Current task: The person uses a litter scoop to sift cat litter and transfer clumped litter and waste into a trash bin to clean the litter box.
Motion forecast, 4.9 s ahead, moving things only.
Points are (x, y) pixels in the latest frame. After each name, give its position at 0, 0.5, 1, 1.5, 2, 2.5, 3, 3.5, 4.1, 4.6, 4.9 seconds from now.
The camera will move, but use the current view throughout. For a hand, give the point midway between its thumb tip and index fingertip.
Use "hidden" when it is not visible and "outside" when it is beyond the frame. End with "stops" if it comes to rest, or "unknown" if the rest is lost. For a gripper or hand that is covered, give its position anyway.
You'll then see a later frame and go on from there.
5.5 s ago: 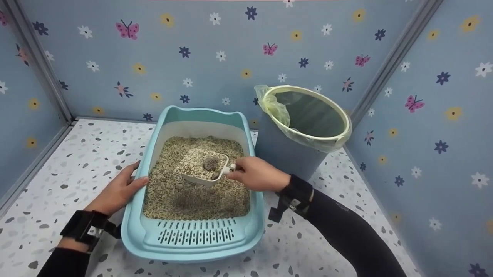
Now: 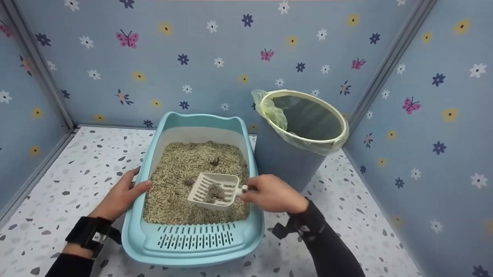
white slotted litter scoop: hidden (219, 189) (222, 180) (232, 153) (268, 110) (296, 103) (304, 113) (305, 116) (305, 109) (246, 134) (230, 171)
large brown litter clump: hidden (219, 189) (221, 180) (232, 154) (267, 110) (295, 104) (303, 116) hidden hidden hidden hidden

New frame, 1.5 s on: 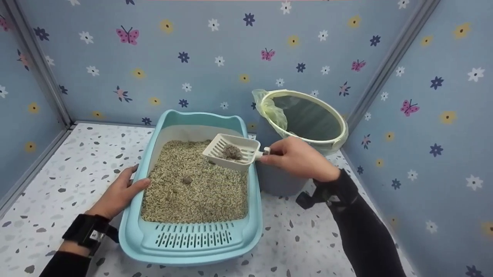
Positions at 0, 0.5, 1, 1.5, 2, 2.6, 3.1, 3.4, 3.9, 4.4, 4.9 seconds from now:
white slotted litter scoop: (232, 152) (269, 109) (297, 103) (305, 113) (305, 116) (305, 109) (247, 133) (230, 170) (236, 182) (241, 184) (236, 184)
large brown litter clump: (232, 152) (268, 109) (295, 104) (303, 116) hidden hidden hidden hidden hidden hidden hidden
right hand: (263, 159) (294, 124) (312, 118) (318, 125) (327, 122) (326, 118) (272, 136) (249, 159) (230, 153) (226, 153) (232, 158)

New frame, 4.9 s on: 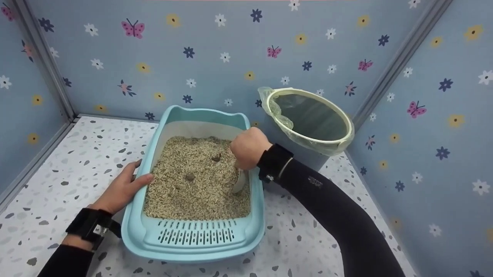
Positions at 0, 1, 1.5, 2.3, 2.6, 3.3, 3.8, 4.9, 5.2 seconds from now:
white slotted litter scoop: (240, 182) (213, 182) (193, 184) (181, 181) (181, 182) (179, 184) (175, 185) (168, 190) (169, 186)
small crumbly litter clump: (190, 176) (181, 177) (167, 175) (163, 172) (162, 172) (163, 174) (165, 172) hidden hidden
right hand: (236, 155) (225, 164) (208, 173) (194, 176) (191, 176) (192, 177) (192, 177) (192, 183) (192, 183)

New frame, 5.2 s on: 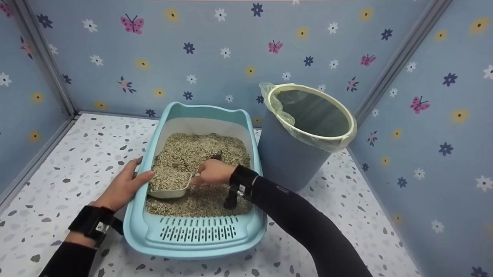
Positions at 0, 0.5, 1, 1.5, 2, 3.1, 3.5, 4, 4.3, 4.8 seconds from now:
white slotted litter scoop: (170, 183) (178, 172) (195, 177) (202, 178) (178, 174) (169, 186) (168, 189) (169, 181) (174, 178) (171, 184)
right hand: (193, 179) (204, 171) (216, 168) (221, 166) (202, 168) (194, 181) (194, 183) (196, 178) (200, 177) (195, 179)

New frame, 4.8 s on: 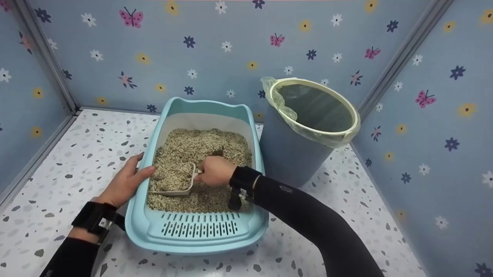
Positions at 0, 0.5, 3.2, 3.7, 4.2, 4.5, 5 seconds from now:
white slotted litter scoop: (173, 179) (171, 175) (209, 153) (218, 169) (226, 172) (230, 174) (226, 166)
small crumbly litter clump: (159, 175) (158, 171) (211, 156) (217, 171) (224, 173) (228, 174) (224, 164)
right hand: (197, 175) (197, 171) (234, 167) (236, 172) unknown

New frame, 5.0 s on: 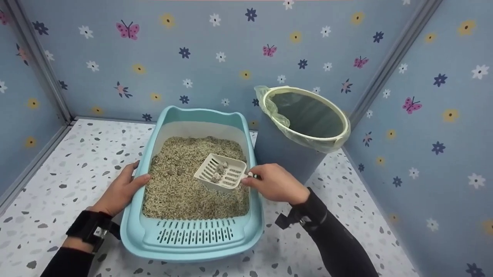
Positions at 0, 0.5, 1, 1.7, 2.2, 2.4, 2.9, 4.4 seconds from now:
white slotted litter scoop: (221, 172) (236, 139) (278, 101) (304, 104) (303, 104) (304, 104) (289, 97) hidden
small crumbly litter clump: (220, 171) (235, 138) (276, 100) (299, 111) hidden hidden hidden hidden
right hand: (242, 179) (261, 150) (297, 118) (321, 116) (328, 107) (326, 110) (310, 110) (227, 135)

